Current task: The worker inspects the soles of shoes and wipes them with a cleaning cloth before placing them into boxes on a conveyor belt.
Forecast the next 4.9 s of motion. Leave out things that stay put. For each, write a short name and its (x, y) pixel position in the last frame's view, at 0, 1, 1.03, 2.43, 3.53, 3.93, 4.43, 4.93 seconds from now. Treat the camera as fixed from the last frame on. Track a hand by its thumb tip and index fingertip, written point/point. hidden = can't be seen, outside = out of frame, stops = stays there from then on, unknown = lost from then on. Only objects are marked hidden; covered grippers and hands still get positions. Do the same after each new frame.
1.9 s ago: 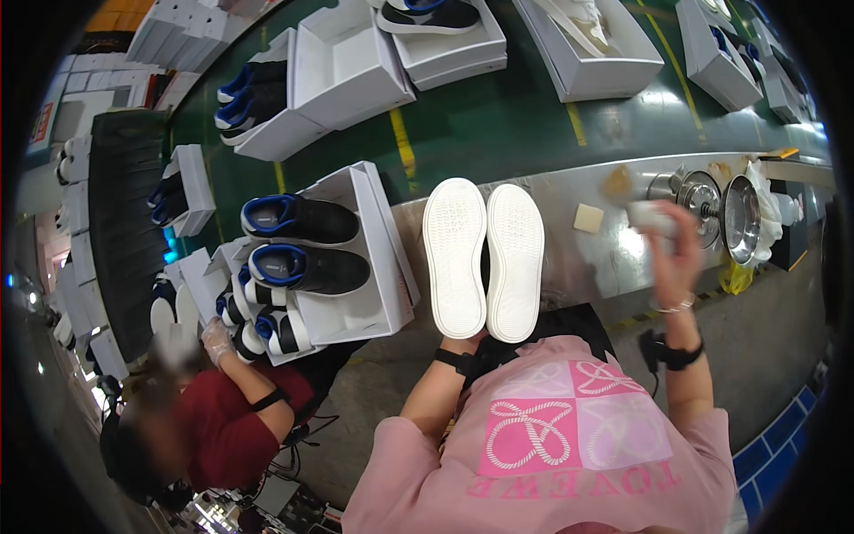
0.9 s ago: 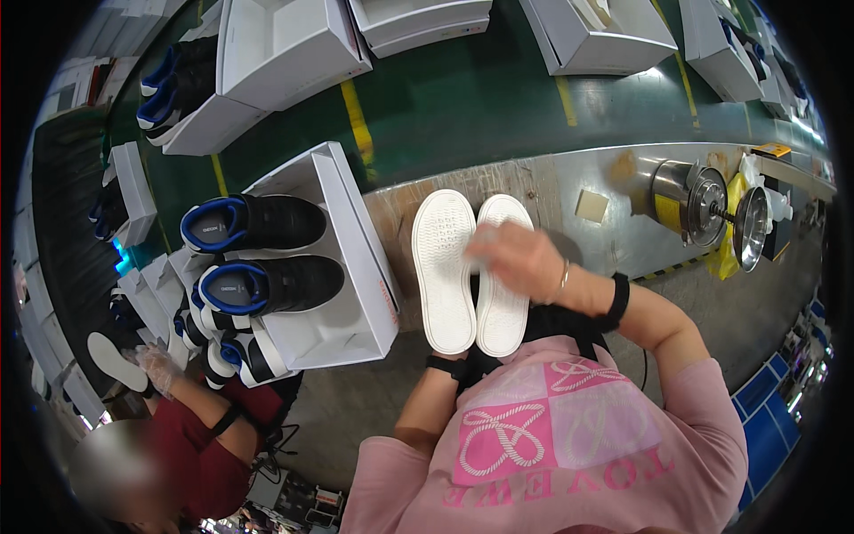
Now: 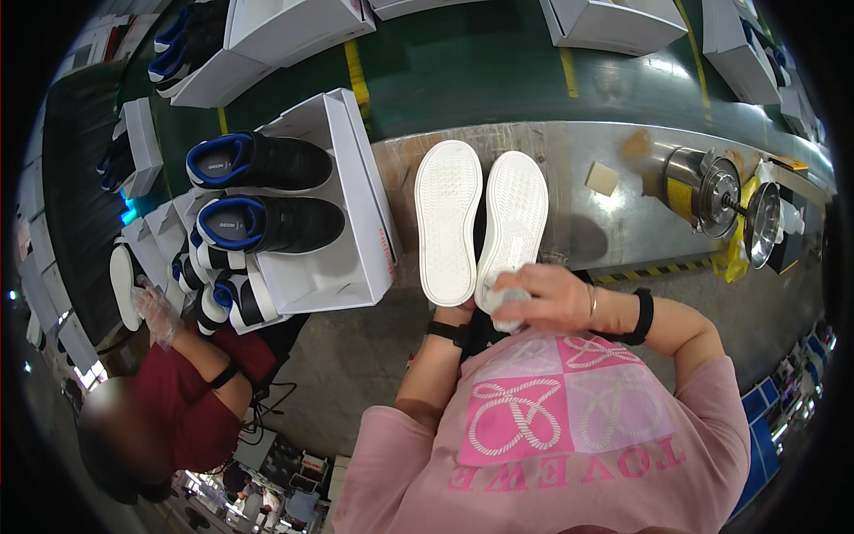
white cleaning cloth: (504, 302) (476, 190) (471, 185) (451, 307) (440, 227) (455, 188) (417, 211) (430, 147)
pair of black sneakers with white soles: hidden (484, 228) (481, 224) hidden (493, 228) (492, 235) (495, 235) (504, 237)
right hand: (524, 301)/(502, 303) (485, 220)/(461, 208) (484, 212)/(461, 197) (478, 307)/(447, 313) (471, 234)/(436, 240) (475, 205)/(446, 201) (436, 203)/(409, 189) (438, 159)/(424, 143)

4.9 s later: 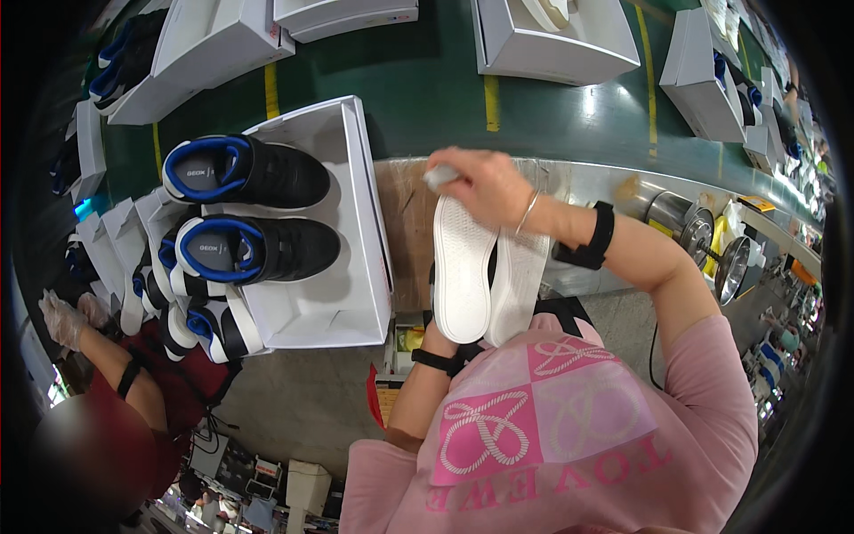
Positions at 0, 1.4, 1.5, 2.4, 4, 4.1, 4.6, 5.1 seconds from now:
white cleaning cloth: (440, 176) (521, 245) (535, 204) (555, 272) (510, 252) (510, 233) (475, 170) (488, 232)
pair of black sneakers with white soles: (490, 264) (489, 257) (487, 257) (474, 249) (488, 268) (485, 261) (494, 261) (497, 258)
left hand: (468, 269)/(469, 244) (466, 275)/(459, 250) (448, 269)/(452, 247) (443, 281)/(447, 257) (442, 279)/(460, 256) (441, 266)/(459, 245) (442, 268)/(455, 245) (463, 255)/(460, 230)
right hand: (448, 190)/(435, 171) (528, 265)/(515, 259) (537, 226)/(528, 215) (554, 279)/(562, 263) (518, 260)/(508, 253) (517, 248)/(510, 235) (474, 181)/(474, 162) (504, 237)/(491, 227)

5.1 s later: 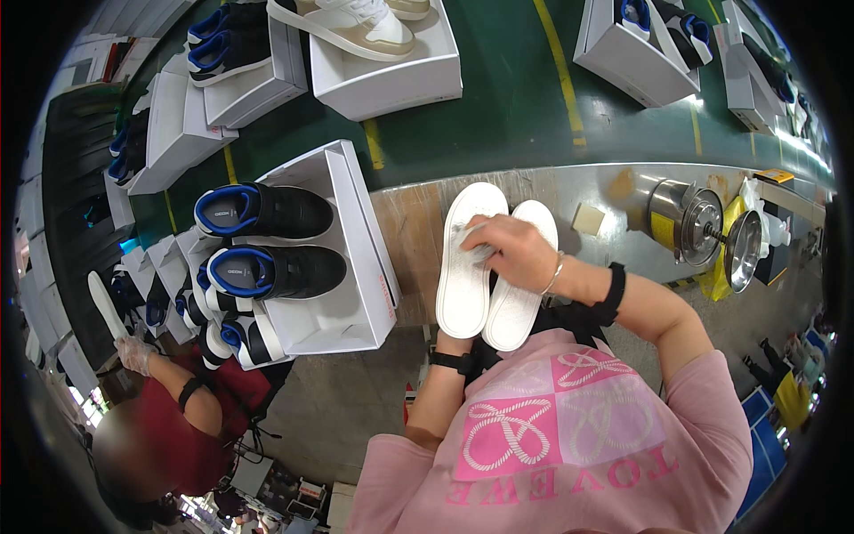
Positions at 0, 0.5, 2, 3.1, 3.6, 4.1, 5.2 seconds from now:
white cleaning cloth: (474, 244) (505, 211) (505, 157) (525, 150) (540, 155) (582, 156) (587, 160)
pair of black sneakers with white soles: (495, 268) (502, 268) (137, 118) stops
pair of black sneakers with white soles: (229, 40) (229, 40) (229, 40) (286, 14) outside outside outside
white shoebox: (258, 77) (258, 77) (258, 77) (306, 55) (442, 5) (453, 3) outside
left hand: (462, 269)/(462, 245) (478, 269)/(475, 241) (189, 108)/(188, 112) (275, 102)/(264, 64) (395, 31)/outside (400, 27)/outside outside
right hand: (492, 247)/(473, 239) (510, 221)/(499, 204) (500, 165)/(508, 146) (514, 154)/(525, 139) (530, 158)/(543, 145) (575, 159)/(589, 150) (580, 163)/(595, 155)

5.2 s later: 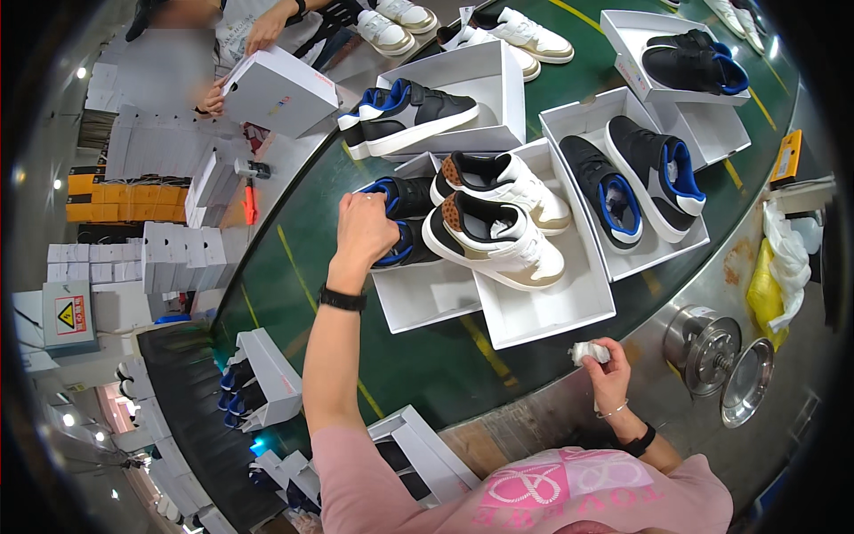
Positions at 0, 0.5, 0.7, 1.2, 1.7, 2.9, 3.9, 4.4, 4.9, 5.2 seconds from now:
white cleaning cloth: (588, 352) (600, 374) (625, 409) (755, 363) (752, 338) (536, 418) (521, 459) (562, 478) (539, 495) (529, 483)
pair of black sneakers with white soles: (400, 220) (361, 229) (303, 280) (532, 451) (540, 454) (527, 475) (526, 479) (527, 471) (524, 479) (523, 479)
left hand: (383, 215)/(383, 197) (337, 241)/(329, 231) (273, 313)/(255, 298) (510, 469)/(498, 468) (522, 466)/(516, 466) (514, 480)/(521, 467) (517, 483)/(530, 464) (513, 481)/(533, 466) (508, 494)/(530, 476) (511, 484)/(532, 466)
right hand: (582, 360)/(594, 342) (593, 381)/(605, 363) (616, 416)/(628, 402) (747, 374)/(765, 363) (749, 343)/(758, 328) (540, 424)/(533, 415) (532, 460)/(516, 461) (567, 480)/(558, 479) (551, 495)/(532, 500) (544, 483)/(523, 486)

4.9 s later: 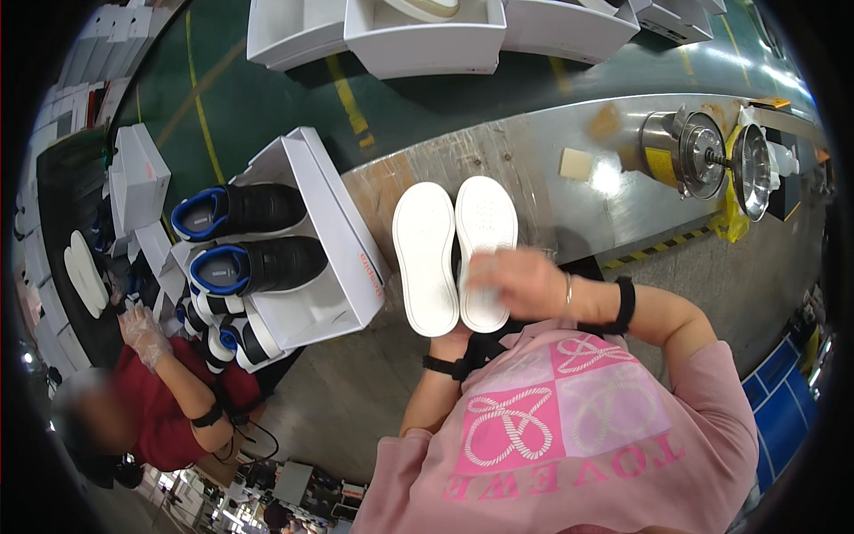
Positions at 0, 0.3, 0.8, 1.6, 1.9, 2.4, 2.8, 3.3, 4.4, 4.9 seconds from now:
white cleaning cloth: (480, 280) (468, 256) (517, 217) (476, 181) (424, 206) (477, 291) (479, 247) (456, 218) (468, 182) (515, 218)
pair of black sneakers with white soles: (455, 256) (456, 255) (461, 253) (478, 271) (482, 276) (482, 264) (477, 264) (474, 266) (476, 260) (474, 257)
left hand: (421, 302)/(452, 278) (426, 285)/(456, 263) (432, 273)/(461, 255) unknown
right hand: (494, 290)/(474, 284) (486, 266)/(460, 255) (520, 230)/(505, 216) (471, 202)/(467, 180) (427, 225)/(414, 207) (488, 300)/(466, 299) (483, 268)/(463, 263) (459, 232)/(439, 219) (469, 205)/(456, 183) (514, 244)/(496, 230)

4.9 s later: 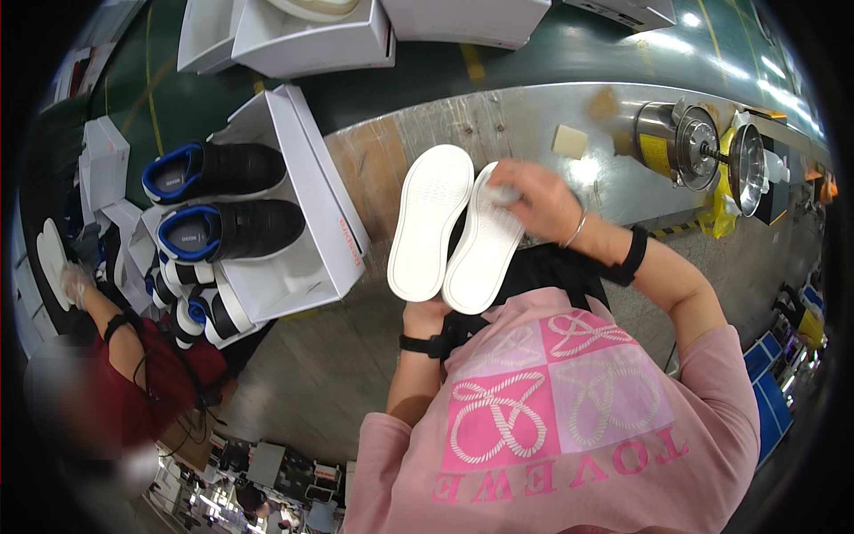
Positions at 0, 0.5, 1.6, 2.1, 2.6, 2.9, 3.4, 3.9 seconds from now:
white cleaning cloth: (502, 192) (499, 229) (497, 126) (545, 143) (559, 134) (559, 134) (559, 134) hidden
pair of black sneakers with white soles: (456, 231) (448, 239) (449, 227) (124, 52) (191, 19) (183, 16) (177, 18) (177, 18)
white shoebox: (314, 40) (314, 40) (314, 40) (314, 40) (314, 40) (314, 40) (281, 45) (316, 39)
pair of white and beige sneakers: (314, 9) (314, 9) (314, 9) (314, 9) (314, 9) (314, 9) outside outside
white shoebox: (464, 21) (464, 21) (464, 21) (464, 21) (464, 21) (464, 21) (464, 21) outside
left hand: (409, 264)/(426, 247) (399, 263)/(416, 247) (401, 273)/(401, 247) (114, 95)/(105, 103) (171, 37)/(180, 27) (169, 38)/(174, 26) (245, 93)/(247, 74) (282, 51)/(283, 49)
right hand: (502, 218)/(485, 202) (516, 234)/(504, 224) (496, 138)/(488, 117) (548, 142)/(544, 115) (526, 72)/(524, 43) (532, 13)/(521, 11) outside (529, 20)/(512, 16)

